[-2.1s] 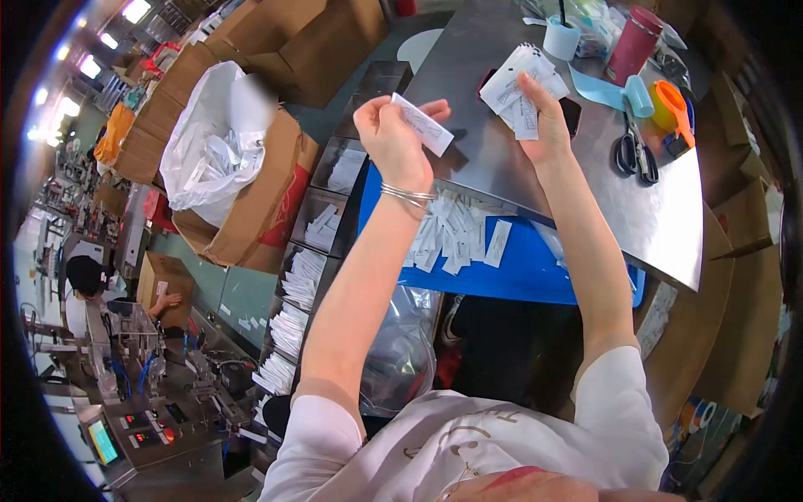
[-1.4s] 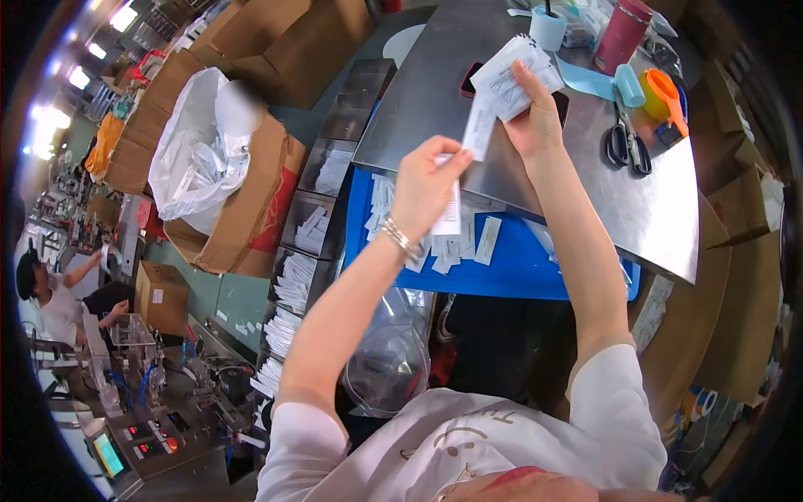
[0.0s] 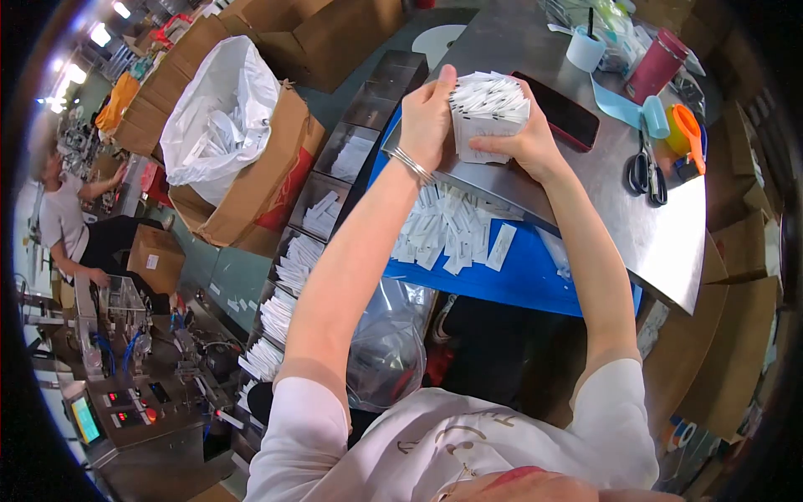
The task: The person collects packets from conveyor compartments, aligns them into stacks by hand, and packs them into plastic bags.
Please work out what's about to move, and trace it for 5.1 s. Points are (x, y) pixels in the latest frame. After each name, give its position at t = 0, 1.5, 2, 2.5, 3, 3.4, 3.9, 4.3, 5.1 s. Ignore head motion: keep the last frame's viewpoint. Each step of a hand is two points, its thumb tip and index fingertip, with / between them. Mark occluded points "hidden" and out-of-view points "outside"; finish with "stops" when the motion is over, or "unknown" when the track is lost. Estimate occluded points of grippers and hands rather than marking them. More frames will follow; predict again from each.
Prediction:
first stack of white packets: (488, 113) (395, 330) (402, 322) (395, 328) stops
second stack of white packets: (300, 262) (300, 262) (300, 262) (300, 262) (299, 259) (305, 259) (304, 247) (279, 248) (477, 91)
clear plastic zip bag: (386, 345) (374, 333) (383, 323) (382, 326) (388, 324) (388, 323) (398, 321) (413, 331) (413, 331)
left hand: (456, 72)/(468, 87) (386, 379)/(377, 359) (374, 364)/(371, 358) (356, 359)/(356, 359) (365, 359)/(365, 361) (358, 355)/(360, 357) (356, 356)/(356, 356) (246, 258)/(266, 256) (413, 61)/(451, 82)
right hand: (474, 147)/(493, 84) (392, 338)/(395, 325) (394, 334)/(404, 310) (398, 354)/(400, 341) (299, 276)/(313, 228) (298, 276)/(306, 227) (298, 257)/(306, 227) (275, 246)/(275, 234) (455, 123)/(476, 66)

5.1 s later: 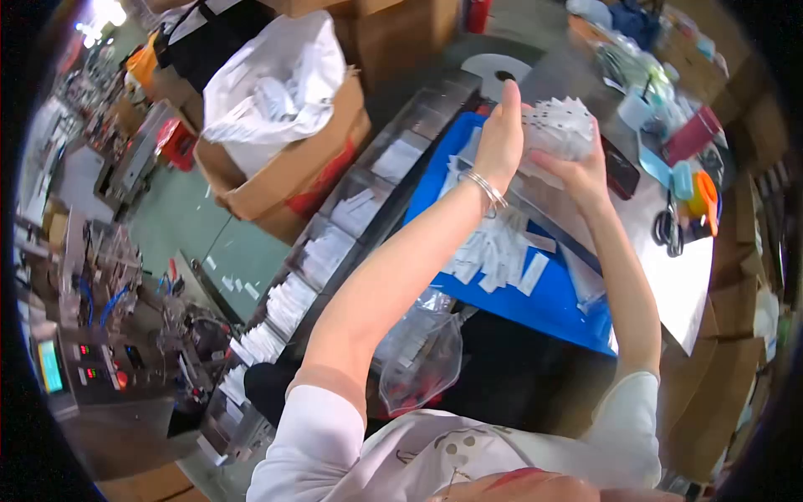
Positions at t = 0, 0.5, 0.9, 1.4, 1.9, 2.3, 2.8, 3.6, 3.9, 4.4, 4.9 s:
second stack of white packets: (557, 133) (579, 143) (579, 140) (581, 136) (585, 137) (584, 140) (448, 313) (397, 329) (386, 336) stops
clear plastic zip bag: (419, 355) (419, 355) (419, 355) (419, 355) (419, 355) (419, 355) (419, 355) (409, 338) (403, 340) stops
left hand: (506, 87)/(526, 116) (562, 99)/(565, 123) (579, 103)/(565, 112) (601, 136)/(569, 110) (563, 104)/(580, 126) (555, 99)/(580, 118) (361, 266)/(368, 267) (386, 379)/(382, 380) (379, 373)/(378, 377) (388, 378)/(386, 382) (387, 376)/(385, 382)
right hand: (530, 158)/(556, 108) (550, 174)/(584, 113) (548, 170)/(590, 110) (558, 171)/(599, 107) (554, 164)/(582, 112) (555, 168)/(580, 116) (448, 353)/(431, 301) (402, 347)/(413, 315) (334, 346)/(331, 336) (278, 321)/(294, 286) (281, 310)/(289, 279)

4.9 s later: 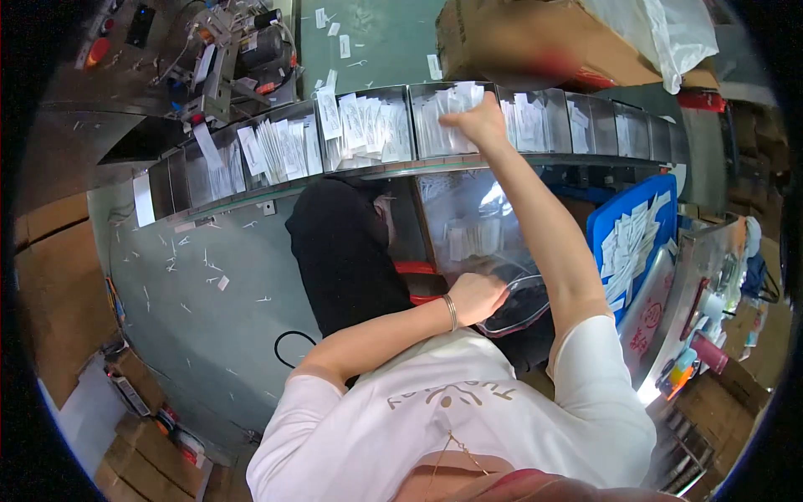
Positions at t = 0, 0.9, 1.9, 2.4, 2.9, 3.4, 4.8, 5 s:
third stack of white packets: (454, 113) (621, 177) (709, 305) (709, 301) (704, 297) (707, 293) (465, 238) (467, 243)
left hand: (508, 296)/(492, 295) (634, 144)/(618, 150) (736, 300)/(723, 296) (733, 300)/(727, 294) (727, 300)/(724, 297) (739, 295)/(725, 303) (518, 324)/(513, 314) (490, 223)/(491, 220)
right hand: (445, 121)/(481, 103) (633, 195)/(634, 160) (699, 310)/(719, 311) (700, 315)/(724, 316) (699, 316)/(722, 310) (701, 319)/(723, 307) (454, 236)/(485, 223) (464, 256)/(485, 237)

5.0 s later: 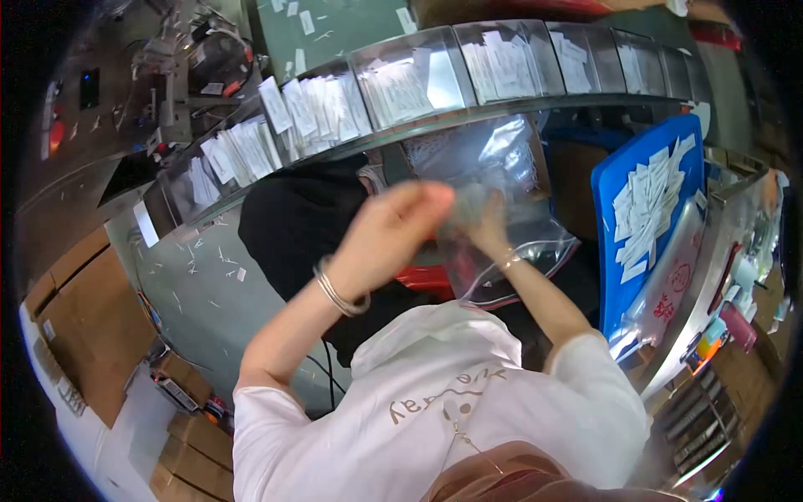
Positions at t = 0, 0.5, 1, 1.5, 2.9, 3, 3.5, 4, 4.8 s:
third stack of white packets: (467, 205) (434, 221) (434, 221) (434, 221) hidden hidden hidden hidden hidden
fourth stack of white packets: (322, 109) (322, 109) (287, 102) (323, 93) (746, 278) (745, 277) (746, 279) (744, 277) (745, 285)
clear plastic zip bag: (499, 213) (484, 220) stops
left hand: (437, 206)/(446, 197) (302, 116)/(280, 105) (284, 137)/(285, 143) (238, 92)/(256, 104) (774, 267)/(759, 265) (773, 267)/(759, 266) (769, 274)/(760, 262) (763, 286)/(760, 270) (764, 290)/(760, 278)
right hand: (459, 222)/(482, 198) (292, 143)/(334, 107) (280, 126)/(337, 85) (306, 101)/(319, 72) (733, 292)/(757, 289) (731, 289)/(756, 286) (733, 295)/(757, 290) (731, 286)/(757, 280) (737, 286)/(754, 282)

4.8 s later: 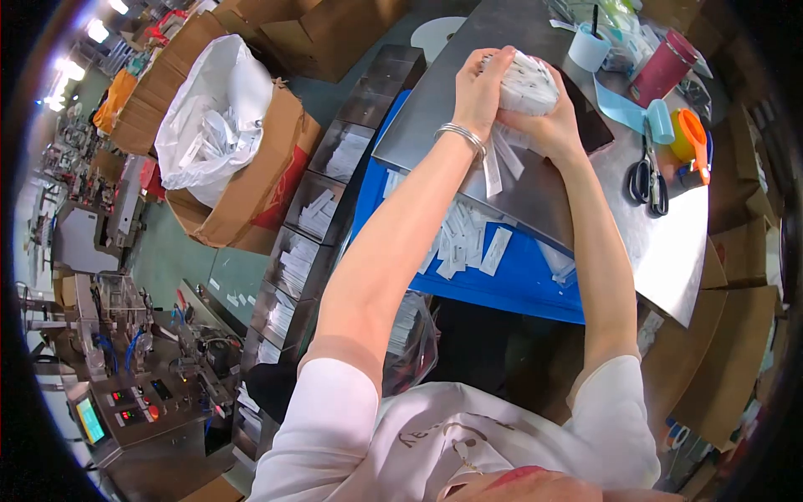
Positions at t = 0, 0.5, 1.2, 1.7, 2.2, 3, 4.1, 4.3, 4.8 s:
fourth stack of white packets: (526, 85) (510, 80) (542, 94) (548, 98) (556, 96) (532, 97) (506, 108) stops
left hand: (506, 51)/(505, 57) (476, 41)/(500, 55) (490, 34)/(525, 62) (487, 75)/(488, 70) (499, 76)/(493, 78) (488, 49)/(486, 51) (458, 50)/(494, 74) (462, 48)/(487, 71) (479, 51)/(504, 62)
right hand: (497, 119)/(522, 63) (488, 126)/(545, 57) (519, 95)/(550, 61) (538, 90)/(561, 74) (561, 83)/(558, 73) (518, 107)/(532, 69) (491, 137)/(508, 73) (489, 137)/(509, 72) (486, 139)/(504, 65)

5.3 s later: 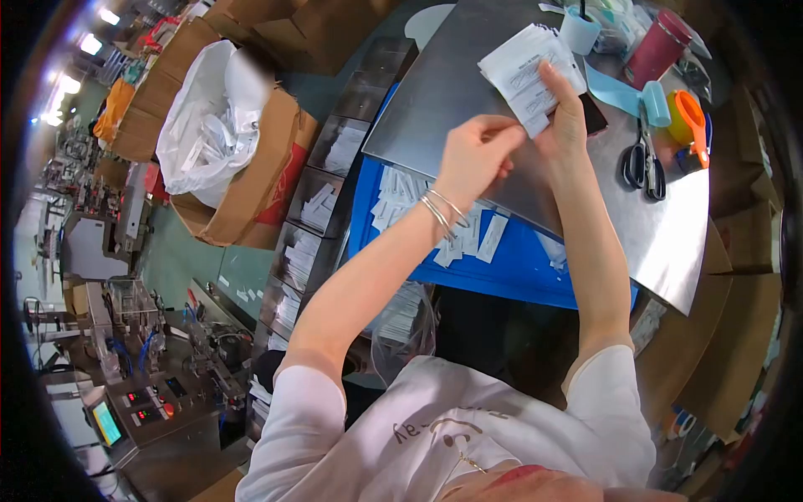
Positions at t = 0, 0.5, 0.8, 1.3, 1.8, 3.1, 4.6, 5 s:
fourth stack of white packets: (531, 75) (541, 74) (499, 94) (475, 99) (474, 96) (378, 307) (370, 314) (370, 314)
clear plastic zip bag: (403, 329) (403, 329) (403, 329) (403, 329) (403, 329) (374, 321) stops
single white packet: (532, 118) (443, 82) (453, 76) hidden hidden hidden hidden hidden
small bunch of white packets: hidden hidden hidden hidden hidden (270, 350) (283, 335) (283, 328)
small bunch of white packets: (319, 206) (319, 206) (319, 206) (319, 206) (319, 206) (319, 206) (307, 253) (309, 250)
left hand: (511, 122)/(510, 128) (449, 120)/(444, 124) (441, 109)/(434, 108) (422, 45)/(460, 59) (424, 46)/(467, 62) (379, 370)/(377, 370) (291, 333)/(279, 346) (286, 331)/(282, 338)
right hand: (542, 67)/(534, 56) (550, 67)/(544, 51) (502, 108)/(490, 67) (467, 131)/(483, 54) (459, 151)/(485, 55) (386, 319)/(392, 289) (291, 271)/(298, 237) (292, 276)/(307, 245)

